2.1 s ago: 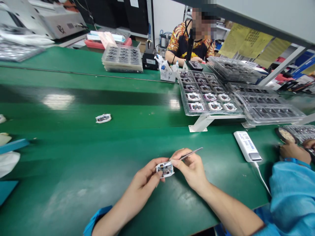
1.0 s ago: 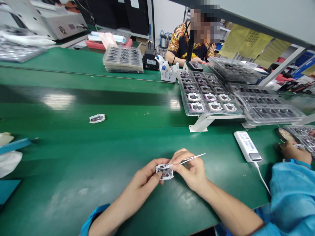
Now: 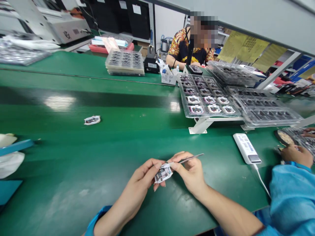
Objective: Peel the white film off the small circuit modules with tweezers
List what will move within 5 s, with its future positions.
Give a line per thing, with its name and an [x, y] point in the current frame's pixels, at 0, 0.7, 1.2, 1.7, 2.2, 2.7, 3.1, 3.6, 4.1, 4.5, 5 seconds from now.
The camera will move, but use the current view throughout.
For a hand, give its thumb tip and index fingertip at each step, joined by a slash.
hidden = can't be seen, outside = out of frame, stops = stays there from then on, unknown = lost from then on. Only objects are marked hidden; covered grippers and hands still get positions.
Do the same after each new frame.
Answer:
metal tweezers with white tips: [184, 160] [188, 180] [183, 159] [175, 166] [173, 166] [172, 165] [172, 165] [187, 144] [189, 172] [184, 188] [183, 166]
small white-framed circuit module: [163, 173] [158, 175] [157, 169] [162, 168] [166, 167] [165, 167] [163, 167] [162, 172] [153, 173] [152, 172] [154, 174]
left hand: [164, 161]/[167, 168] [164, 164]/[163, 169] [158, 168]/[161, 164] [160, 170]/[163, 167] [163, 170]/[164, 166] [161, 168]/[163, 165] [160, 167]/[163, 165] [161, 161]/[162, 165] [163, 162]/[162, 167] [163, 162]/[163, 168] [164, 164]/[164, 172]
right hand: [170, 164]/[172, 163] [169, 177]/[165, 180] [174, 160]/[168, 161] [164, 168]/[163, 179] [165, 166]/[165, 178] [166, 166]/[164, 175] [166, 165]/[166, 177] [187, 140]/[180, 142] [172, 170]/[174, 172] [170, 181]/[159, 183] [167, 169]/[170, 170]

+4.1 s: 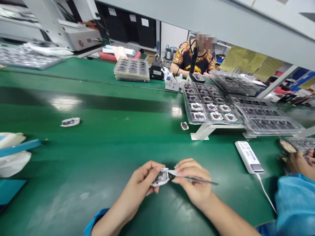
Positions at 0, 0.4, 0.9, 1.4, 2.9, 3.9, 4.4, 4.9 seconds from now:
metal tweezers with white tips: [192, 178] [187, 194] [186, 172] [186, 169] [188, 170] [184, 171] [194, 161] [183, 174]
small white-framed circuit module: [160, 177] [161, 177] [162, 179] [164, 179] [166, 177] [139, 126] stops
small white-framed circuit module: [185, 126] [185, 126] [185, 126] [185, 126] [185, 126] [166, 125] [169, 166] [165, 176]
left hand: [166, 167]/[164, 172] [166, 168]/[165, 173] [166, 169]/[167, 178] [168, 170]/[167, 178] [171, 182]/[170, 172] [171, 124]/[171, 119] [175, 172]/[173, 158] [173, 181]/[170, 172]
right hand: [175, 176]/[177, 178] [172, 187]/[162, 189] [170, 174]/[173, 176] [168, 176]/[172, 175] [170, 173]/[172, 174] [171, 171]/[172, 172] [178, 163]/[181, 162] [166, 175]/[169, 178]

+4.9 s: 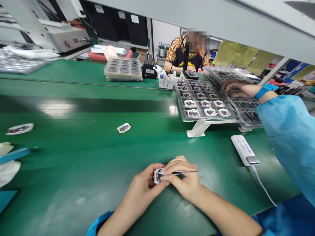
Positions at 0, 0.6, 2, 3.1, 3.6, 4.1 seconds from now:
metal tweezers with white tips: [178, 172] [181, 160] [183, 160] [183, 163] [184, 163] [182, 162]
left hand: [169, 180]/[166, 171] [163, 169]/[164, 168] [165, 176]/[167, 166] [164, 169]/[165, 166] [160, 166]/[165, 166] [162, 169]/[166, 168]
right hand: [161, 174]/[164, 177] [167, 167]/[171, 166] [169, 165]/[173, 163] [168, 166]/[170, 166] stops

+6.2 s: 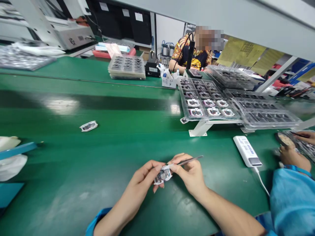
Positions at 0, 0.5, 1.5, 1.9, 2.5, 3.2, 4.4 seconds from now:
metal tweezers with white tips: [184, 162] [187, 182] [183, 167] [184, 165] [184, 165] [185, 166] [186, 167]
small white-framed circuit module: [163, 174] [161, 177] [162, 178] [160, 178] [161, 177] [162, 174] [135, 125]
left hand: [163, 165]/[165, 171] [165, 166]/[164, 171] [168, 167]/[164, 176] [167, 167]/[165, 175] [168, 167]/[164, 175] [166, 170]/[166, 170] [145, 124]/[138, 118]
right hand: [170, 166]/[172, 164] [168, 178]/[164, 183] [167, 173]/[168, 172] [168, 171]/[171, 171] [168, 170]/[171, 171] [169, 169]/[171, 170] [171, 167]/[172, 169]

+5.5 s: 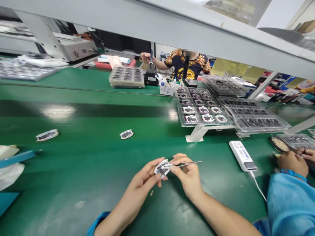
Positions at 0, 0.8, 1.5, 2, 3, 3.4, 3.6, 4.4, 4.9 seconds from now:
metal tweezers with white tips: [183, 165] [184, 165] [178, 185] [182, 165] [182, 163] [183, 163] [184, 162] [183, 164] [183, 166]
small white-framed circuit module: [162, 168] [159, 172] [158, 174] [159, 174] stops
left hand: [165, 171]/[165, 160] [163, 168]/[165, 164] [167, 181]/[167, 168] [161, 171]/[164, 168] [165, 176]/[166, 169] [166, 178]/[167, 170] [166, 177]/[167, 170] [164, 174]/[165, 168] [162, 168]/[164, 168]
right hand: [169, 167]/[172, 166] [171, 166]/[174, 166] [162, 183]/[160, 185] [168, 169]/[170, 168] stops

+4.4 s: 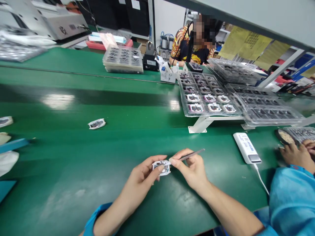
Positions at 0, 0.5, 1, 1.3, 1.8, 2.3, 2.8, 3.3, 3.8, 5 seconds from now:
metal tweezers with white tips: [187, 157] [186, 159] [182, 157] [183, 157] [185, 156] [184, 158] [188, 156] [186, 158] [184, 159] [183, 163]
left hand: [166, 166]/[167, 160] [163, 160]/[165, 159] [163, 162]/[167, 162] [164, 167]/[168, 162] [165, 169]/[169, 163] [164, 171]/[169, 163] [161, 161]/[166, 162] [162, 160]/[166, 162] [164, 161]/[166, 167] [166, 164]/[164, 169]
right hand: [170, 160]/[173, 160] [171, 160]/[173, 160] [167, 163]/[171, 163] [169, 160]/[172, 160] [169, 162]/[173, 161] [168, 165]/[172, 165] [173, 160]/[176, 156] [174, 159]/[176, 158] [169, 163]/[172, 162] [167, 168]/[168, 169]

